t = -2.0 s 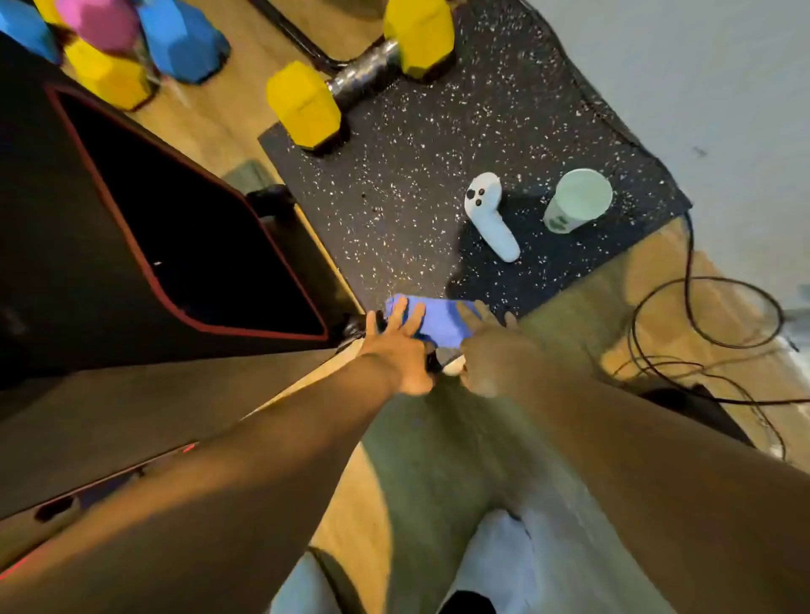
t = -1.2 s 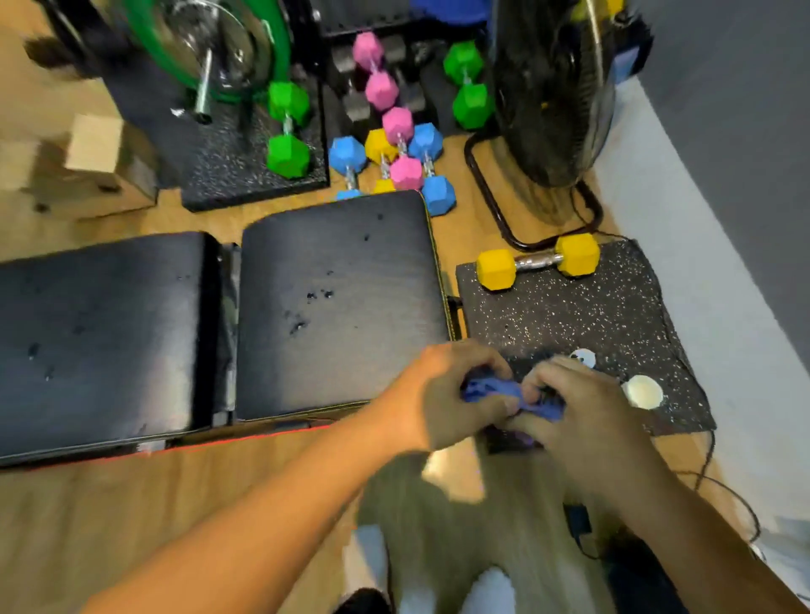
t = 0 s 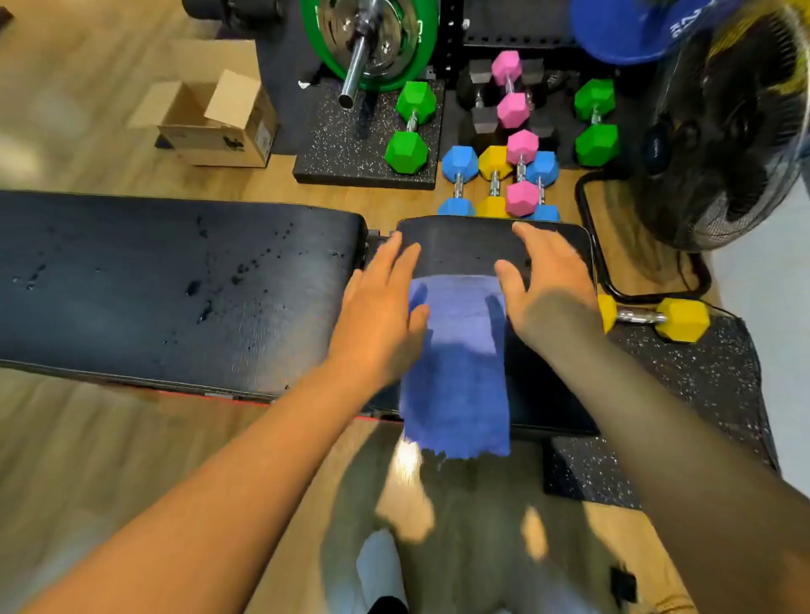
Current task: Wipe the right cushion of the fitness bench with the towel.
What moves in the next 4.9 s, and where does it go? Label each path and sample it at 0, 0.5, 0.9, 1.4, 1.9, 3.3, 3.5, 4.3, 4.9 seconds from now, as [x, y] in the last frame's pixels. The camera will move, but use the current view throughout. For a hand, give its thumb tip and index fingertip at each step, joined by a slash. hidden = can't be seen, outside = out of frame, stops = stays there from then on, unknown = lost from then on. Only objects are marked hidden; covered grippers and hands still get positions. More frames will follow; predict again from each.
blue towel: [456, 365] [449, 274] [435, 330] [449, 263] [437, 316] [530, 280] [531, 266] [531, 383] [487, 267]
left hand: [421, 306]/[412, 250] [447, 293]/[436, 253] [427, 379]/[416, 337] [442, 278]/[427, 240] [434, 354]/[419, 316] [517, 247]/[510, 218] [522, 222]/[503, 218] [531, 433]/[502, 386] [458, 243]/[453, 216]
right hand: [502, 262]/[514, 230] [445, 265]/[443, 236] [427, 334]/[429, 298] [441, 250]/[443, 222] [429, 315]/[427, 286] [523, 258]/[530, 231] [528, 233]/[526, 215] [539, 444]/[536, 397] [470, 249]/[482, 217]

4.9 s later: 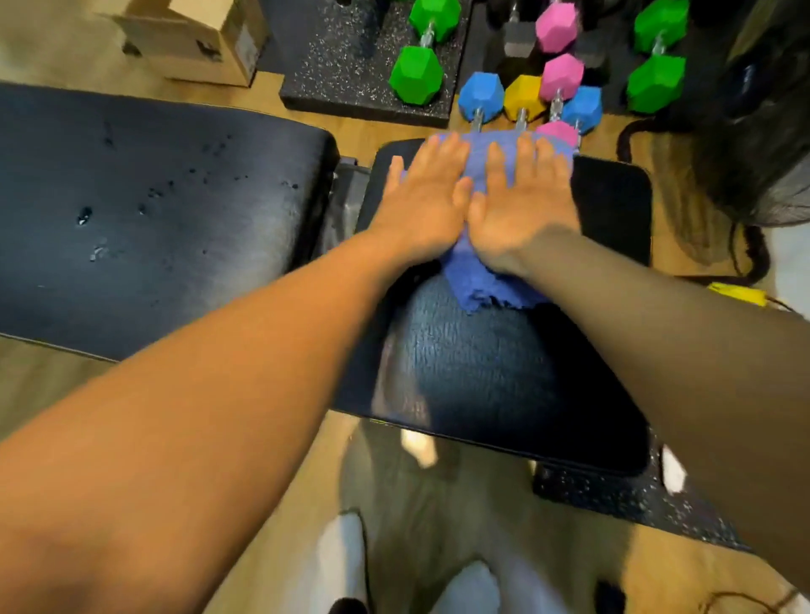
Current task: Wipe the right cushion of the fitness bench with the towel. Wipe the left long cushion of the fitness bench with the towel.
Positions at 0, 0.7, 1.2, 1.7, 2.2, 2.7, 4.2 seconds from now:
blue towel: [496, 218] [394, 352] [573, 381] [590, 232] [399, 239] [411, 396] [277, 249]
left hand: [458, 179]/[455, 139] [392, 439]/[360, 365] [596, 474]/[557, 344] [572, 176]/[567, 146] [374, 275]/[383, 215] [366, 394]/[363, 391] [254, 300]/[265, 236]
right hand: [475, 189]/[497, 143] [417, 410]/[396, 359] [567, 469]/[594, 382] [588, 164]/[605, 161] [332, 233]/[332, 174] [404, 412]/[386, 374] [293, 273]/[325, 236]

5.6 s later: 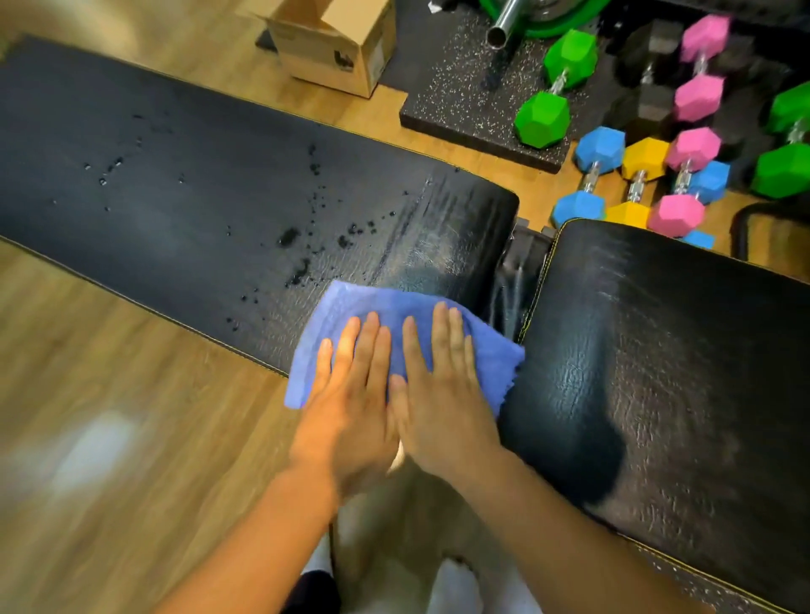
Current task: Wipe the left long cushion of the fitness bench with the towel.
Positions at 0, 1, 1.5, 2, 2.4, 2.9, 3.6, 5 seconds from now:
blue towel: [402, 354] [310, 293] [266, 287] [293, 158] [368, 166] [381, 198] [151, 113] [19, 53]
left hand: [389, 384]/[377, 336] [278, 327]/[290, 277] [231, 326]/[241, 281] [266, 160]/[270, 128] [352, 176]/[352, 132] [359, 211]/[372, 168] [126, 123]/[141, 85] outside/[7, 86]
right hand: [398, 375]/[415, 322] [292, 305]/[316, 266] [248, 302]/[262, 259] [280, 162]/[287, 122] [354, 167]/[376, 139] [364, 203]/[398, 172] [131, 117]/[165, 91] outside/[6, 60]

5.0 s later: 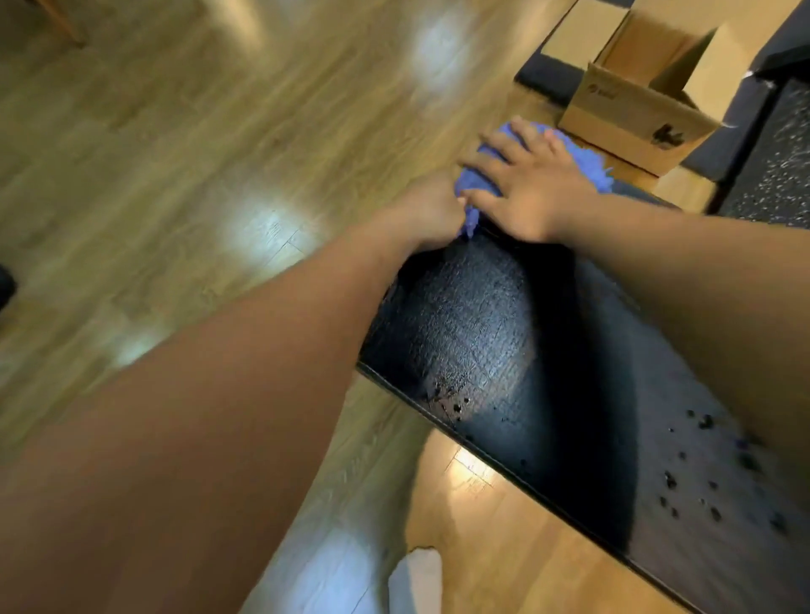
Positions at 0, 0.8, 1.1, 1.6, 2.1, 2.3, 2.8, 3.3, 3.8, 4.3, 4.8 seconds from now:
blue towel: [525, 171] [797, 519] [526, 394] [719, 523] [447, 342] [446, 275] [660, 222] [782, 402] [443, 348] outside [601, 455]
left hand: [461, 203]/[459, 198] [731, 556]/[734, 474] [472, 446]/[456, 377] [672, 562]/[668, 474] [385, 366]/[371, 318] [386, 304]/[382, 313] [696, 241]/[660, 207] [765, 465]/[760, 387] [377, 369]/[372, 329] outside [550, 501]/[545, 425]
right hand: [463, 193]/[462, 158] [771, 544]/[768, 483] [500, 438]/[496, 371] [698, 581]/[704, 507] [411, 384]/[410, 330] [395, 312]/[389, 255] [700, 251]/[707, 253] [764, 466]/[803, 412] [442, 396]/[436, 336] outside [608, 486]/[624, 421]

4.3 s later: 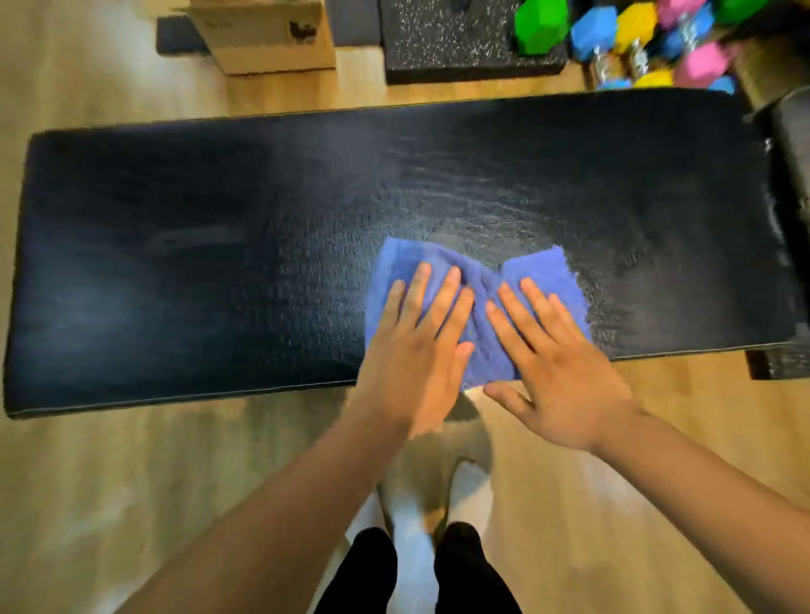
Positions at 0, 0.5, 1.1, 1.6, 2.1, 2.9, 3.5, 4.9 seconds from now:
blue towel: [476, 314] [245, 335] [104, 177] [229, 258] [281, 351] [449, 198] [613, 248] [669, 132]
left hand: [464, 344]/[460, 288] [222, 392]/[203, 344] [78, 196]/[47, 161] [208, 296]/[209, 257] [269, 403]/[261, 342] [441, 220]/[428, 178] [597, 271]/[585, 222] [682, 154]/[664, 109]
right hand: [485, 382]/[493, 308] [254, 352]/[253, 301] [89, 184]/[72, 139] [232, 283]/[234, 239] [300, 394]/[283, 341] [479, 235]/[461, 184] [639, 275]/[622, 236] [723, 122]/[703, 96]

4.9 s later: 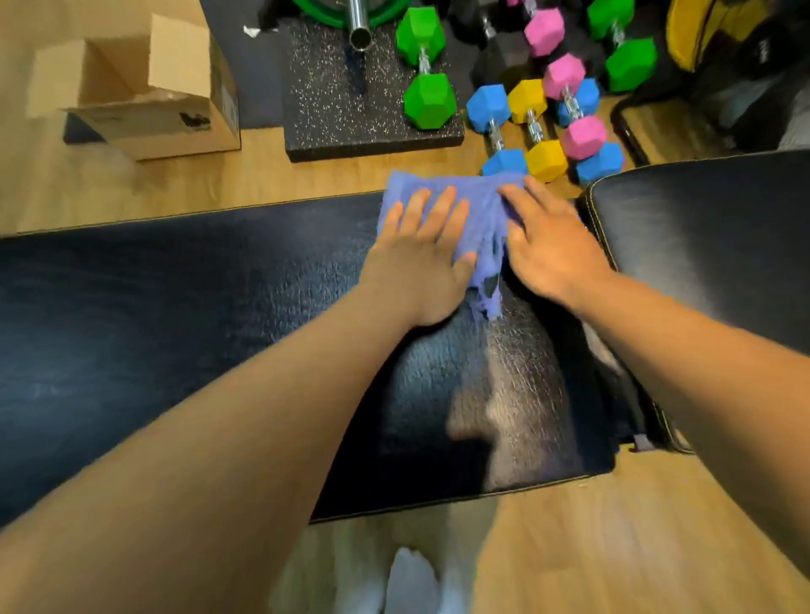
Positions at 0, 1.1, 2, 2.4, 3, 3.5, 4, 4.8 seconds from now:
blue towel: [462, 230] outside outside outside [131, 490] outside outside [221, 485]
left hand: [466, 257]/[454, 207] outside outside outside [120, 560]/[118, 497] outside outside [223, 545]/[222, 458]
right hand: [506, 222]/[501, 191] outside outside outside [170, 555]/[142, 480] outside outside [271, 514]/[242, 448]

